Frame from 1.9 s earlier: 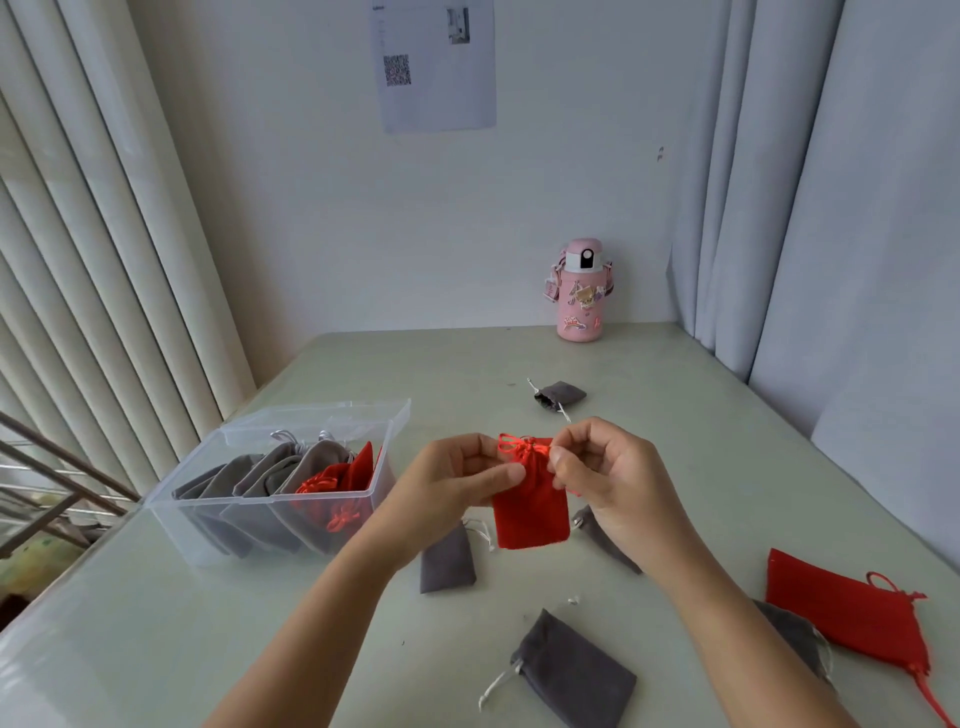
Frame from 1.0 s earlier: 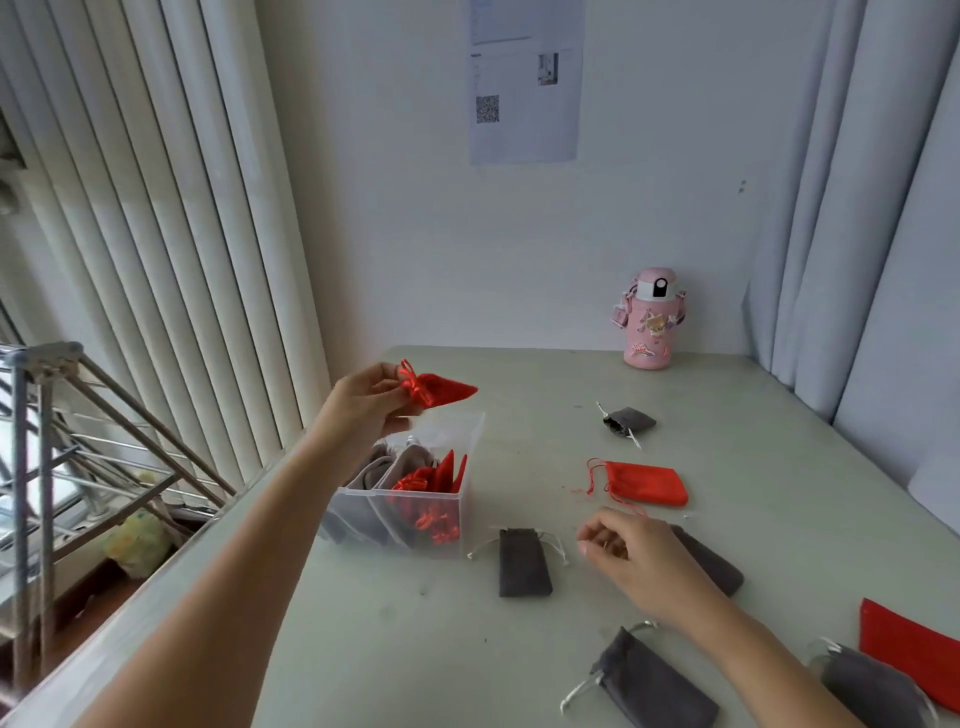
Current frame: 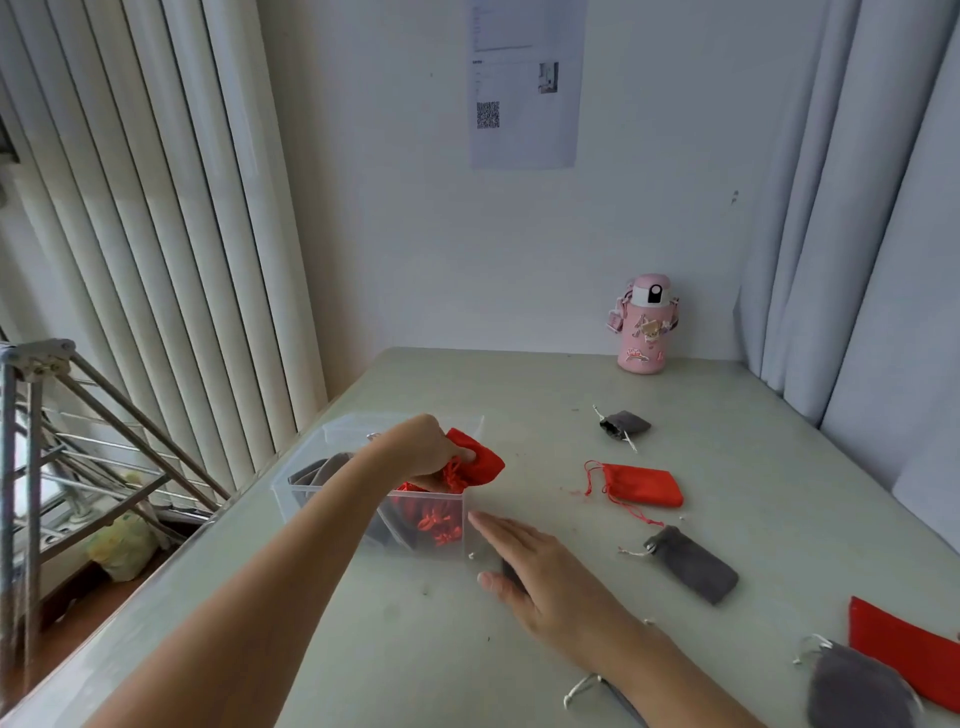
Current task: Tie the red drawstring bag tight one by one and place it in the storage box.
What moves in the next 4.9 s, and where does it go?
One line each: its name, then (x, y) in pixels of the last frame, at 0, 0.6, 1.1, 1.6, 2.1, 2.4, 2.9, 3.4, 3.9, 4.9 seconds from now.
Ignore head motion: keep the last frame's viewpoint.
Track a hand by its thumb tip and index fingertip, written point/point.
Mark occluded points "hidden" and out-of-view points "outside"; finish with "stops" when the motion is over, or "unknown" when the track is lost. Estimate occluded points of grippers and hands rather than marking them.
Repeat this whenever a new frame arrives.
small red drawstring pouch: (473, 461) (465, 457) (447, 473) (453, 488) (453, 480) stops
small red drawstring pouch: (642, 486) (642, 486) (642, 486) (642, 486) (642, 486) (642, 486) (642, 484) (645, 468) (622, 508) (630, 499)
left hand: (483, 453)/(446, 465) (459, 445)/(433, 459) (423, 455)/(431, 443) (447, 476)/(430, 489) (497, 419)/(490, 418) (586, 460)/(566, 469) (619, 486)/(604, 487) (619, 458)/(624, 451) (614, 482)/(604, 479) (548, 467)/(563, 460)
right hand: (473, 572)/(468, 499) (475, 546)/(451, 482) (475, 549)/(450, 485) (477, 553)/(453, 484) (567, 526)/(530, 502) (685, 532)/(687, 530) (681, 534)/(679, 526) (649, 445)/(661, 444) (643, 452)/(637, 446) (724, 445)/(707, 437)

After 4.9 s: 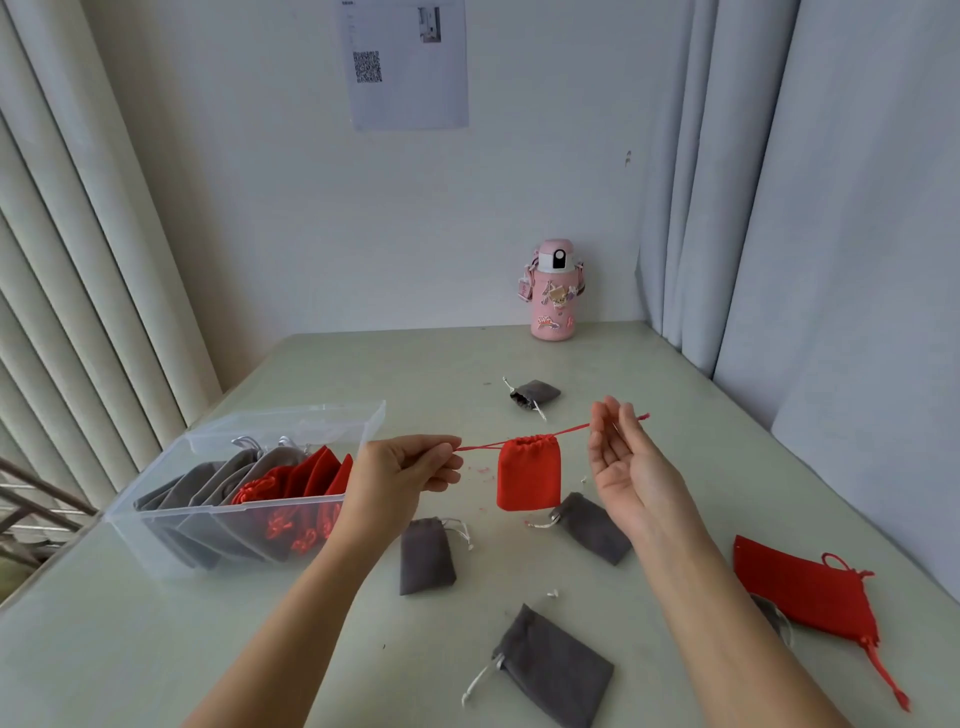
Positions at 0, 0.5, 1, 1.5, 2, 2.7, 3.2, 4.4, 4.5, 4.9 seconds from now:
small red drawstring pouch: (528, 473) (553, 474) (524, 457) (487, 457) (495, 532) (492, 539) (523, 550) (513, 520) (514, 538) (493, 471)
left hand: (443, 450)/(457, 441) (476, 468)/(459, 497) (411, 401)/(402, 441) (357, 371)/(344, 409) (469, 457)/(486, 453) (509, 464)/(520, 468) (470, 439)/(486, 447) (430, 407)/(436, 439) (437, 411)/(445, 445) (475, 446)/(460, 499)
right hand: (617, 406)/(601, 400) (663, 402)/(645, 391) (640, 413)/(637, 401) (626, 390)/(620, 393) (549, 414)/(513, 409) (488, 439)/(482, 408) (512, 432)/(515, 466) (560, 410)/(583, 434) (564, 408)/(592, 433) (530, 443)/(536, 457)

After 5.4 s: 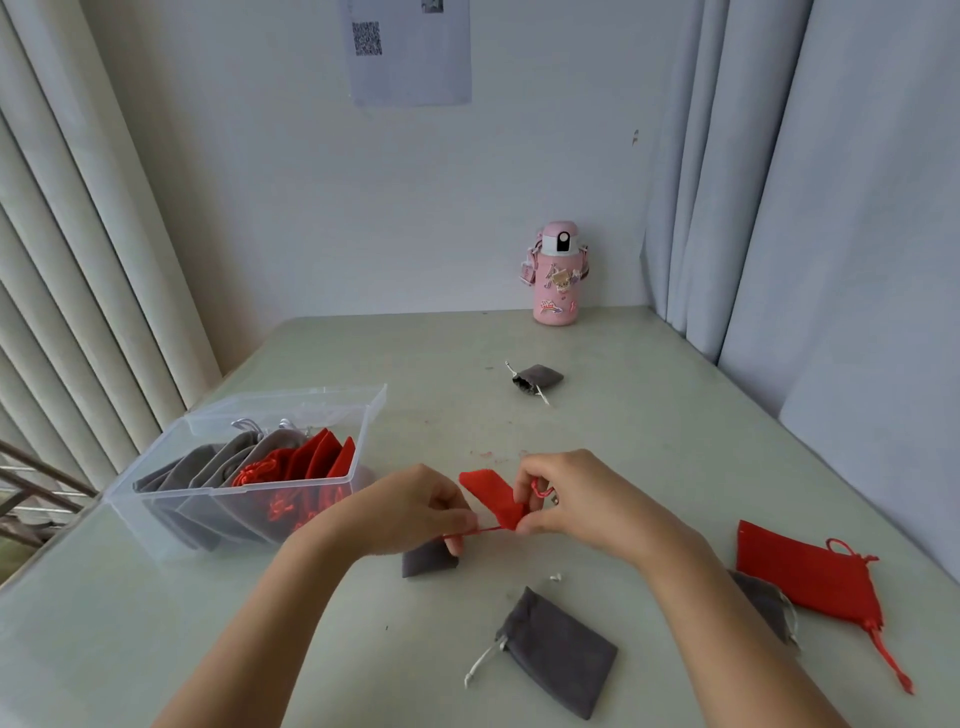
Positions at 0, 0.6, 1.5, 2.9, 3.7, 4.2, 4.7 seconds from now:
small red drawstring pouch: (494, 497) (480, 520) (505, 513) (511, 516) (483, 497) (479, 521) (486, 519)
left hand: (475, 516)/(469, 535) (464, 442)/(461, 466) (489, 430)/(505, 451) (497, 435)/(503, 459) (485, 429)/(503, 447) (489, 430)/(491, 466) (484, 464)/(491, 452)
right hand: (516, 530)/(520, 507) (497, 458)/(500, 487) (507, 439)/(492, 442) (493, 456)/(509, 450) (487, 462)/(488, 453) (482, 464)/(473, 461) (492, 470)/(481, 466)

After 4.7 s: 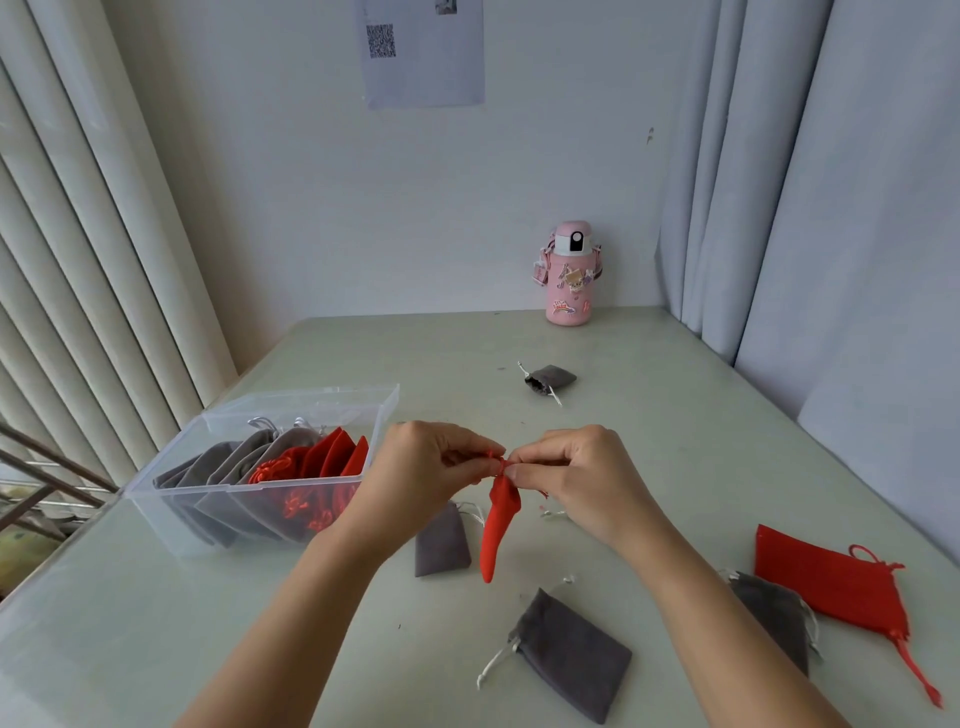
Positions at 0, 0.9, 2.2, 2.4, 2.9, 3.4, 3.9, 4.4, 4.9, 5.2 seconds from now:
small red drawstring pouch: (499, 519) (505, 502) (509, 407) (505, 477) (486, 488) (463, 417) (356, 436) (352, 445) (354, 463) (353, 464)
left hand: (497, 464)/(505, 452) (505, 438)/(501, 429) (464, 403)/(466, 417) (483, 410)/(485, 421) (481, 411)/(483, 424) (462, 405)/(471, 425) (355, 419)/(343, 450) (352, 434)/(322, 457) (339, 467)/(336, 485) (331, 459)/(349, 472)
right hand: (505, 470)/(495, 467) (513, 448)/(496, 441) (569, 396)/(548, 393) (550, 396)/(547, 396) (473, 461)/(481, 438) (482, 469)/(469, 433) (449, 539)/(442, 490) (452, 551)/(447, 513) (456, 544)/(447, 515) (460, 542)/(447, 514)

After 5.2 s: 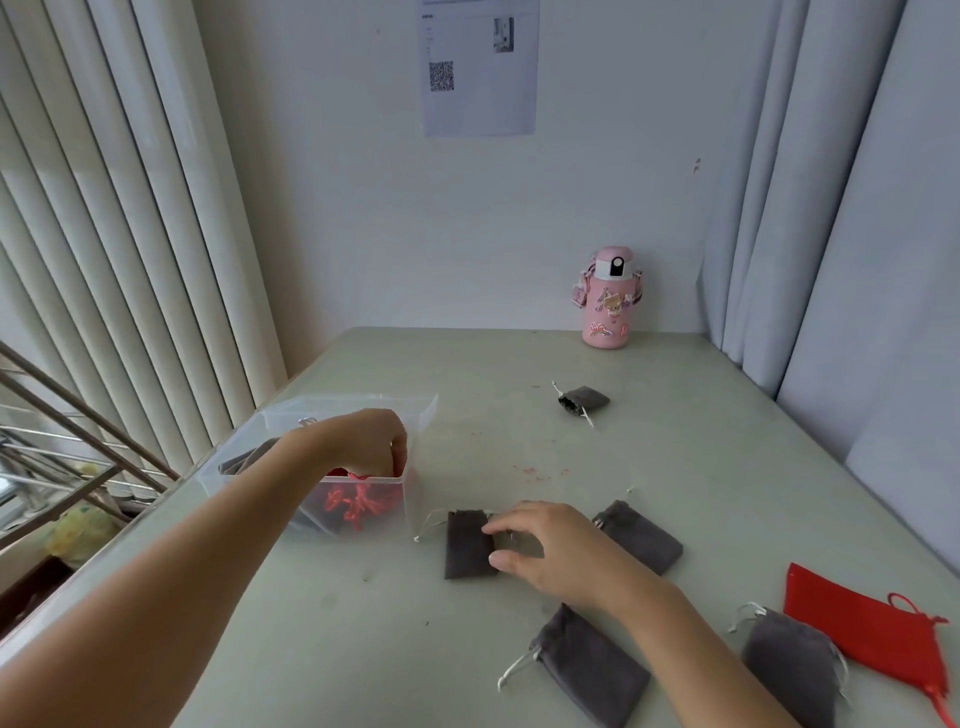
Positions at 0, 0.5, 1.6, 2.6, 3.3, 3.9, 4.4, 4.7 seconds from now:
larger red drawstring pouch: (866, 627) (866, 627) (866, 627) (738, 524) (532, 448) (538, 493) (540, 477) (534, 451)
grey drawstring pouch: (794, 665) (794, 665) (794, 665) (733, 642) (631, 613) stops
left hand: (374, 461)/(389, 474) (374, 461)/(390, 471) (486, 411)/(486, 410) (689, 605)/(670, 606) (516, 423)/(551, 453) (536, 455)/(543, 453) (498, 434)/(514, 426) (483, 426)/(501, 419)
right hand: (488, 550)/(477, 522) (491, 548)/(477, 525) (675, 508)/(654, 496) (750, 485)/(743, 481) (538, 475)/(540, 454) (550, 434)/(541, 442) (576, 421)/(560, 423) (601, 421)/(582, 412)

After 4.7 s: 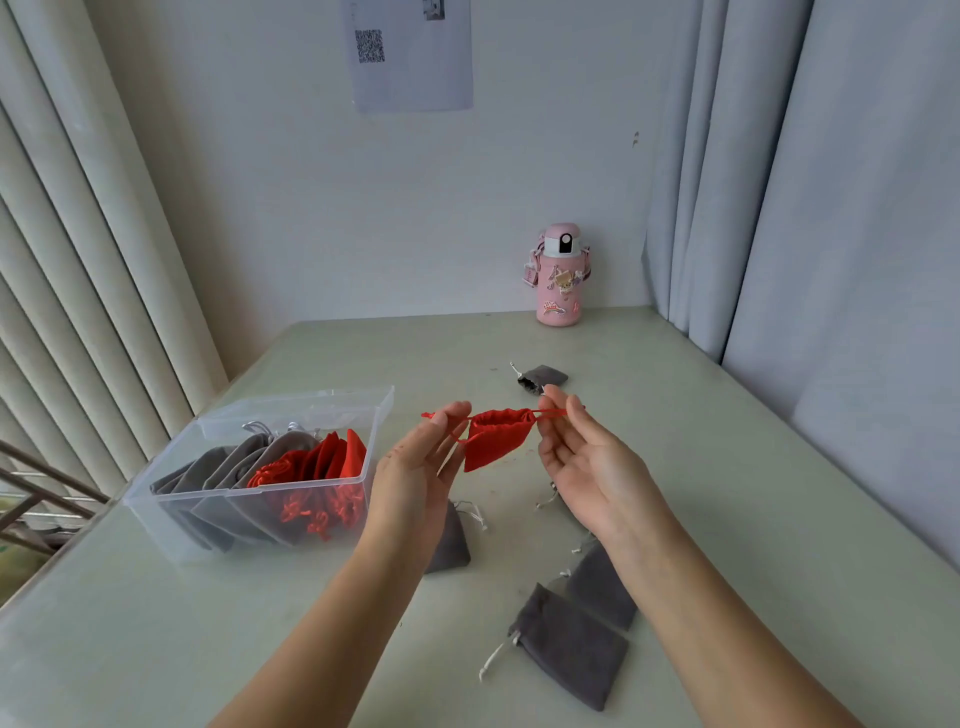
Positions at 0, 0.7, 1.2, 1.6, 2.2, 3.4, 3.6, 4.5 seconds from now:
larger red drawstring pouch: (498, 435) (500, 439) (467, 544) (477, 552) (515, 510) (513, 511) (504, 484) (540, 490)
left hand: (443, 414)/(462, 406) (430, 409)/(440, 411) (480, 431)/(505, 458) (536, 467)/(531, 492) (488, 435)/(515, 452) (481, 426)/(488, 441) (466, 414)/(469, 433) (523, 492)/(516, 481)
right hand: (563, 398)/(543, 391) (596, 382)/(574, 379) (493, 434)/(457, 421) (495, 431)/(461, 432) (488, 450)/(485, 459) (524, 430)/(502, 414) (570, 416)/(542, 420) (584, 445)/(538, 433)

